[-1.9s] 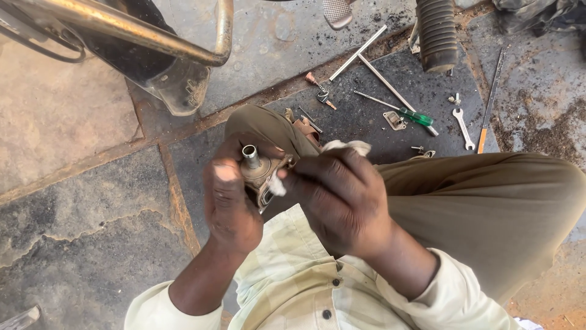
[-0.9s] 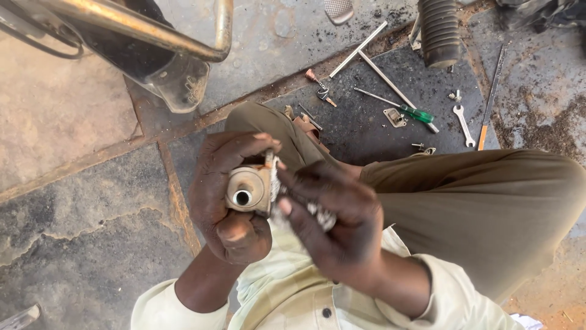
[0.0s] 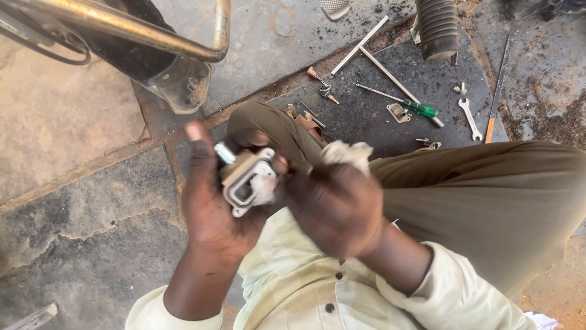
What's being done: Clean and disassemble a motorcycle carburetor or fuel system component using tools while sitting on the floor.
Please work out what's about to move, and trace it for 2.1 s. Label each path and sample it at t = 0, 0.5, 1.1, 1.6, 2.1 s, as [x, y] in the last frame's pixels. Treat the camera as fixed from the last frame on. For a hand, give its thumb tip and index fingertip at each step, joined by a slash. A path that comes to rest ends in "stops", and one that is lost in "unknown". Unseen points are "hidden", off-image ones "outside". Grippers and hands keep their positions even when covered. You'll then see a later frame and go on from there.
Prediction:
metal valve housing with pipe and rubber diaphragm: [245, 179] [243, 166] [256, 168] [275, 192] [269, 185]
white cotton cleaning rag: [341, 158] [324, 156] [317, 182] [326, 183] [315, 177]
left hand: [184, 131]/[257, 144] [182, 126]/[245, 130] [221, 136]/[256, 133] [232, 157]/[268, 162] [244, 155]/[262, 154]
right hand: [283, 208]/[273, 188] [319, 161]/[322, 154] [284, 185]/[302, 164] [299, 195]/[306, 169] [289, 181]/[301, 162]

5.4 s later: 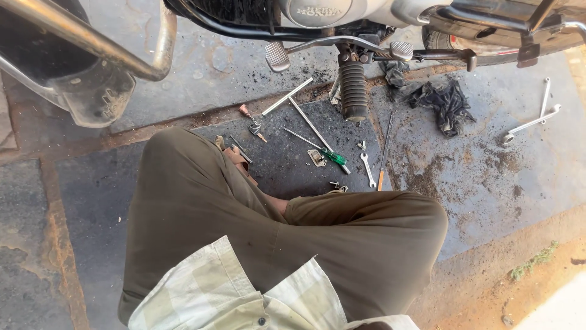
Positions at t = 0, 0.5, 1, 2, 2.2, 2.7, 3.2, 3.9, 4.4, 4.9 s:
metal valve housing with pipe and rubber diaphragm: hidden hidden hidden [226, 211] [245, 224] [244, 223] [236, 263] [239, 208] [231, 216] [226, 205]
white cotton cleaning rag: hidden hidden hidden [299, 163] [288, 168] [290, 161] [301, 155] [303, 162] [315, 201] [327, 196]
right hand: [390, 256]/[344, 234] outside/[415, 269] [448, 227]/[325, 191] [313, 147]/[294, 142] [293, 157]/[286, 147] [295, 153]/[297, 133] [308, 142]/[301, 133] [307, 158]/[306, 134] [304, 199]/[316, 185] [309, 186]/[323, 163]

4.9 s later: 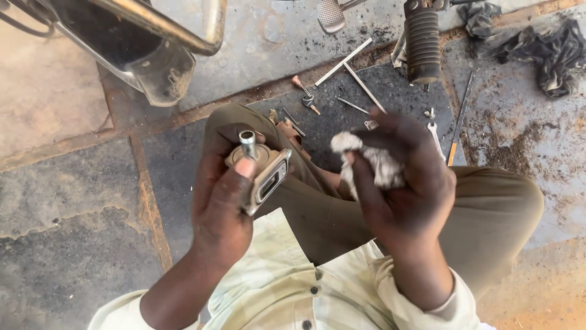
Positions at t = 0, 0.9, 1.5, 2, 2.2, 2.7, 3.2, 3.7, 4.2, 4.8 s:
metal valve housing with pipe and rubber diaphragm: [264, 174] [258, 161] [289, 152] [280, 141] [282, 158] [271, 144] [249, 147] [276, 170] [291, 175] [292, 170]
white cotton cleaning rag: [368, 165] [300, 209] [328, 184] [304, 208] [332, 203] [289, 157] [338, 194] [340, 205] [341, 199] [349, 153]
left hand: [243, 157]/[256, 134] [252, 157]/[240, 135] [273, 166]/[266, 143] [276, 136]/[275, 121] [268, 155]/[267, 148] [236, 135]/[270, 65] [199, 113]/[261, 116] [251, 132]/[277, 128] [274, 139]/[281, 139] [279, 136]/[283, 150]
right hand: [349, 155]/[363, 128] [275, 191]/[276, 179] [333, 160]/[329, 149] [295, 199]/[284, 166] [330, 186]/[310, 167] [305, 195]/[293, 160] [331, 174]/[330, 159] [329, 187]/[336, 170] [319, 188]/[345, 155] [321, 182]/[330, 166]

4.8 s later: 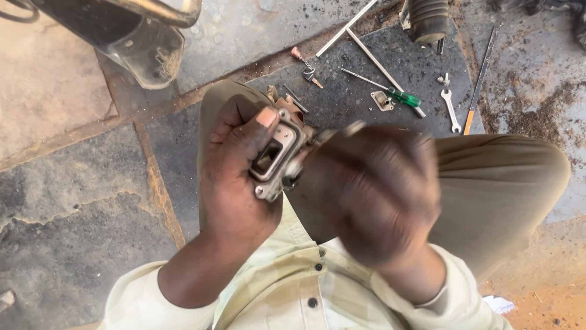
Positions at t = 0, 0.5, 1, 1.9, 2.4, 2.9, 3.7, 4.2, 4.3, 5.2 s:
metal valve housing with pipe and rubber diaphragm: [278, 155] [275, 159] [269, 166] [285, 155] [276, 166] [269, 205] [253, 190] [255, 188] [252, 187] [277, 155]
white cotton cleaning rag: [339, 133] [300, 161] [331, 204] [349, 178] [305, 164] [327, 224] [284, 185] [310, 203] [309, 204] [307, 142]
left hand: [260, 119]/[268, 135] [255, 120]/[257, 141] [249, 126]/[254, 143] [240, 109]/[271, 118] [250, 127]/[262, 143] [240, 215]/[241, 202] [218, 177]/[239, 170] [216, 186]/[230, 166] [210, 180]/[224, 162] [239, 110]/[271, 111]
right hand: [312, 167]/[317, 149] [301, 180]/[308, 156] [295, 174]/[305, 159] [325, 164]/[328, 151] [290, 185]/[310, 152] [295, 210]/[307, 198] [282, 216]/[284, 191] [284, 195]/[297, 183] [285, 193]/[296, 183] [317, 180]/[298, 154]

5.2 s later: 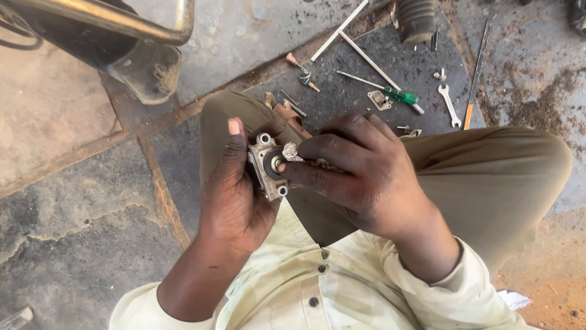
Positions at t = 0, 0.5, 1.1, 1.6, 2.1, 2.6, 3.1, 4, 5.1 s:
metal valve housing with pipe and rubber diaphragm: [269, 166] [270, 173] [265, 172] [261, 169] [263, 170] [259, 176] [249, 171] [257, 167] [259, 177]
white cotton cleaning rag: [296, 154] [285, 161] [280, 162] [276, 157] [281, 158] [299, 188] [286, 190] [315, 171] [296, 186]
left hand: [228, 125]/[261, 123] [238, 127]/[286, 138] [234, 131]/[269, 133] [232, 132]/[246, 116] [235, 132]/[264, 137] [234, 132]/[252, 129] [219, 134]/[247, 144] [227, 121]/[248, 130] [219, 132]/[251, 145]
right hand: [308, 190]/[286, 167] [304, 193]/[285, 173] [282, 190]/[277, 174] [272, 186]/[274, 169] [276, 193]/[279, 171] [286, 177]/[287, 167] [266, 185]/[263, 175] [298, 158]/[299, 137] [300, 170]/[289, 158]

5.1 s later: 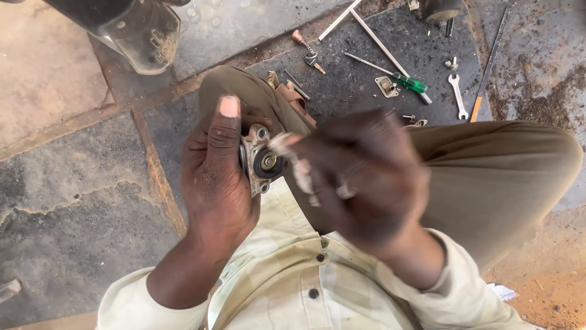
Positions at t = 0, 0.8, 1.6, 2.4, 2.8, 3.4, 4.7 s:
metal valve housing with pipe and rubber diaphragm: [261, 160] [255, 161] [286, 175] [301, 154] [299, 152] [285, 151] [272, 145]
white cotton cleaning rag: [302, 170] [341, 170] [345, 192] [348, 170] [353, 169] [350, 171] [338, 171]
left hand: [219, 109]/[253, 125] [196, 91]/[256, 113] [255, 128]/[282, 153] [290, 120]/[307, 140] [286, 122]/[306, 139] [279, 123]/[300, 135] [267, 133]/[282, 117]
right hand: [306, 154]/[295, 140] [319, 155]/[317, 133] [305, 181]/[322, 167] [321, 145]/[330, 140] [325, 142]/[328, 136] [307, 168]/[311, 145] [299, 162]/[305, 138]

